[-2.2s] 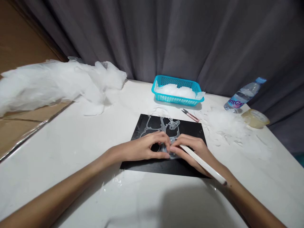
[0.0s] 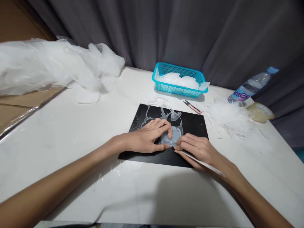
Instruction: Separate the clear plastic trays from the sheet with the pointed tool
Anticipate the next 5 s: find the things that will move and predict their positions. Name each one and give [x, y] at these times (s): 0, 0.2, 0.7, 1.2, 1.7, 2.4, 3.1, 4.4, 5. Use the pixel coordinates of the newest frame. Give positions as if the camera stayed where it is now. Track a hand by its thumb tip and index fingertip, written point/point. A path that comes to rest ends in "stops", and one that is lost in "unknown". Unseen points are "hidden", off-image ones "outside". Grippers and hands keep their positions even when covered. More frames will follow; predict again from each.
white pointed tool: [202, 163] [198, 165] [194, 163] [191, 160] [194, 158] [203, 146] [204, 153] [194, 161] [212, 144]
small clear plastic tray: [172, 136] [173, 135] [174, 133] [175, 126] [174, 124] [175, 121] [176, 121] [172, 125] [183, 122]
stringy clear plastic scrap web: [161, 115] [161, 115] [161, 115] [161, 115] [164, 113] [166, 113] [167, 114] [166, 113] [168, 116]
left hand: [169, 147]/[171, 140] [169, 147]/[171, 139] [169, 138]/[169, 134] [179, 139]/[169, 150] [177, 131]/[175, 141] [179, 132]/[176, 135] [180, 132]/[177, 136] [175, 134]/[173, 138] [169, 136]/[164, 140]
right hand: [178, 150]/[179, 153] [176, 149]/[178, 152] [175, 149]/[172, 144] [176, 139]/[172, 136] [180, 138]/[174, 133] [186, 132]/[181, 127] [185, 135]/[180, 128] [180, 138]/[173, 133] [196, 124]/[190, 121]

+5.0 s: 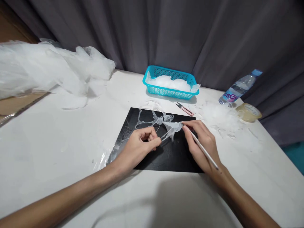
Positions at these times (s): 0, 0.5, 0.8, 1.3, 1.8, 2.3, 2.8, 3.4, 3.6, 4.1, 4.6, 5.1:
white pointed tool: [202, 148] [214, 135] [200, 154] [198, 156] [199, 159] [198, 165] [196, 168] [191, 170] [193, 167] [193, 173] [197, 164] [202, 162]
small clear plastic tray: [173, 127] [184, 121] [161, 130] [163, 139] [160, 137] [157, 145] [156, 143] [150, 130] [151, 130] [158, 132] [154, 132] [159, 135]
stringy clear plastic scrap web: [157, 121] [162, 123] [162, 122] [160, 119] [158, 119] [157, 119] [158, 119] [162, 133] [161, 136] [161, 119] [159, 119] [158, 118]
left hand: [160, 141]/[155, 146] [159, 144]/[150, 147] [164, 137]/[156, 123] [168, 138]/[167, 137] [166, 135]/[163, 133] [168, 140]/[165, 142] [167, 136]/[162, 142] [159, 120]/[154, 126] [158, 119]/[154, 124] [162, 124]/[157, 124] [161, 133]/[162, 126] [167, 132]/[160, 132]
right hand: [187, 128]/[181, 126] [197, 118]/[193, 117] [177, 141]/[170, 133] [176, 138]/[174, 134] [175, 141]/[172, 144] [172, 143]/[168, 145] [173, 142]/[171, 145] [174, 141]/[173, 147] [176, 139]/[174, 145] [176, 141]/[172, 143] [177, 137]/[175, 142] [174, 137]/[172, 148]

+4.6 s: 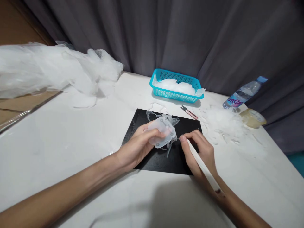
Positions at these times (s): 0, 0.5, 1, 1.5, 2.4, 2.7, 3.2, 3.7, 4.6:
white pointed tool: [203, 166] [208, 164] [209, 158] [209, 153] [209, 162] [194, 170] [183, 162] [195, 129] [281, 105]
small clear plastic tray: [161, 132] [166, 136] [167, 138] [165, 142] [160, 142] [160, 144] [161, 147] [161, 149] [164, 148]
stringy clear plastic scrap web: [166, 120] [166, 119] [166, 119] [165, 120] [171, 127] [170, 126] [169, 125] [185, 122] [239, 109]
left hand: [169, 134]/[170, 127] [174, 134]/[167, 133] [176, 140]/[167, 134] [174, 144]/[171, 143] [171, 142]/[166, 145] [171, 145]/[172, 140] [174, 144]/[172, 143] [171, 143]/[165, 148] [171, 135]/[170, 142]
right hand: [184, 138]/[181, 144] [180, 138]/[178, 150] [179, 138]/[177, 142] [181, 137]/[181, 144] [196, 133]/[183, 133] [179, 142]/[173, 148] [173, 144]/[173, 149] [198, 129]/[197, 130] [265, 102]/[260, 103]

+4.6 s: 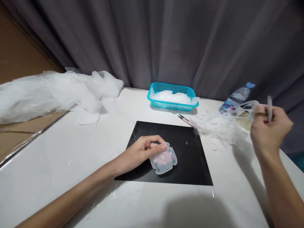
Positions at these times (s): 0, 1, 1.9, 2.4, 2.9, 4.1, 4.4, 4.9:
white pointed tool: [270, 109] [209, 141] [184, 158] [182, 158] [182, 160] stops
stringy clear plastic scrap web: [233, 115] [204, 130] hidden hidden hidden hidden hidden hidden
sheet of clear plastic trays: hidden hidden hidden [80, 96] [77, 94] [81, 92] [77, 85] [63, 54]
left hand: [168, 145]/[169, 152] [168, 144]/[166, 153] [135, 97]/[139, 91] [84, 95]/[79, 88] [52, 72]/[49, 71] [111, 86]/[108, 82] [82, 37]/[79, 36] outside
right hand: [254, 107]/[252, 108] [206, 128]/[208, 133] [186, 139]/[189, 151] [182, 141]/[184, 153] [181, 143]/[185, 154] [178, 145]/[183, 154] stops

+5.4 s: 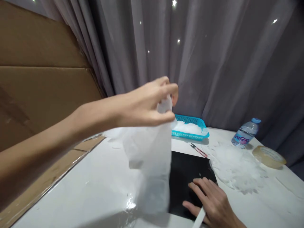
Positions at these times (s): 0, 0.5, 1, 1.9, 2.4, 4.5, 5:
white pointed tool: [199, 218] [205, 211] [260, 144] [206, 163] [210, 172] stops
sheet of clear plastic trays: [151, 155] [170, 152] [159, 161] [171, 178] stops
pink-handled thread snips: [199, 150] [199, 150] [199, 150] [199, 150] [202, 147] hidden [168, 224]
left hand: [167, 112]/[169, 105] [176, 107]/[153, 108] unknown
right hand: [189, 198]/[190, 185] [196, 177]/[192, 176] [228, 129]/[229, 138] [206, 166]/[213, 171] [206, 150]/[207, 151] unknown

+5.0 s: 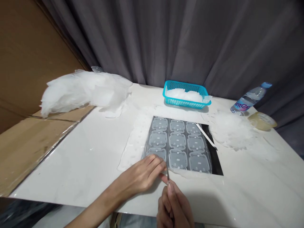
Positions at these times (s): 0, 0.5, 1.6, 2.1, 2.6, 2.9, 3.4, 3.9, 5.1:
pink-handled thread snips: [169, 179] [168, 175] [167, 176] [167, 175] [167, 174] [169, 168] [166, 168] [167, 165] [167, 153]
left hand: [160, 170]/[166, 168] [159, 171]/[165, 168] [160, 172]/[165, 167] [155, 168]/[163, 164] [155, 170]/[162, 165] [155, 173]/[163, 166] [154, 172]/[163, 166] [153, 173]/[163, 167] [152, 170]/[162, 170]
right hand: [171, 182]/[160, 178] [171, 174]/[163, 182] [172, 170]/[165, 190] [172, 177]/[162, 187] [171, 171]/[162, 195] [174, 161]/[165, 175] [171, 161]/[163, 175] [171, 157]/[165, 172] [168, 146]/[164, 147]

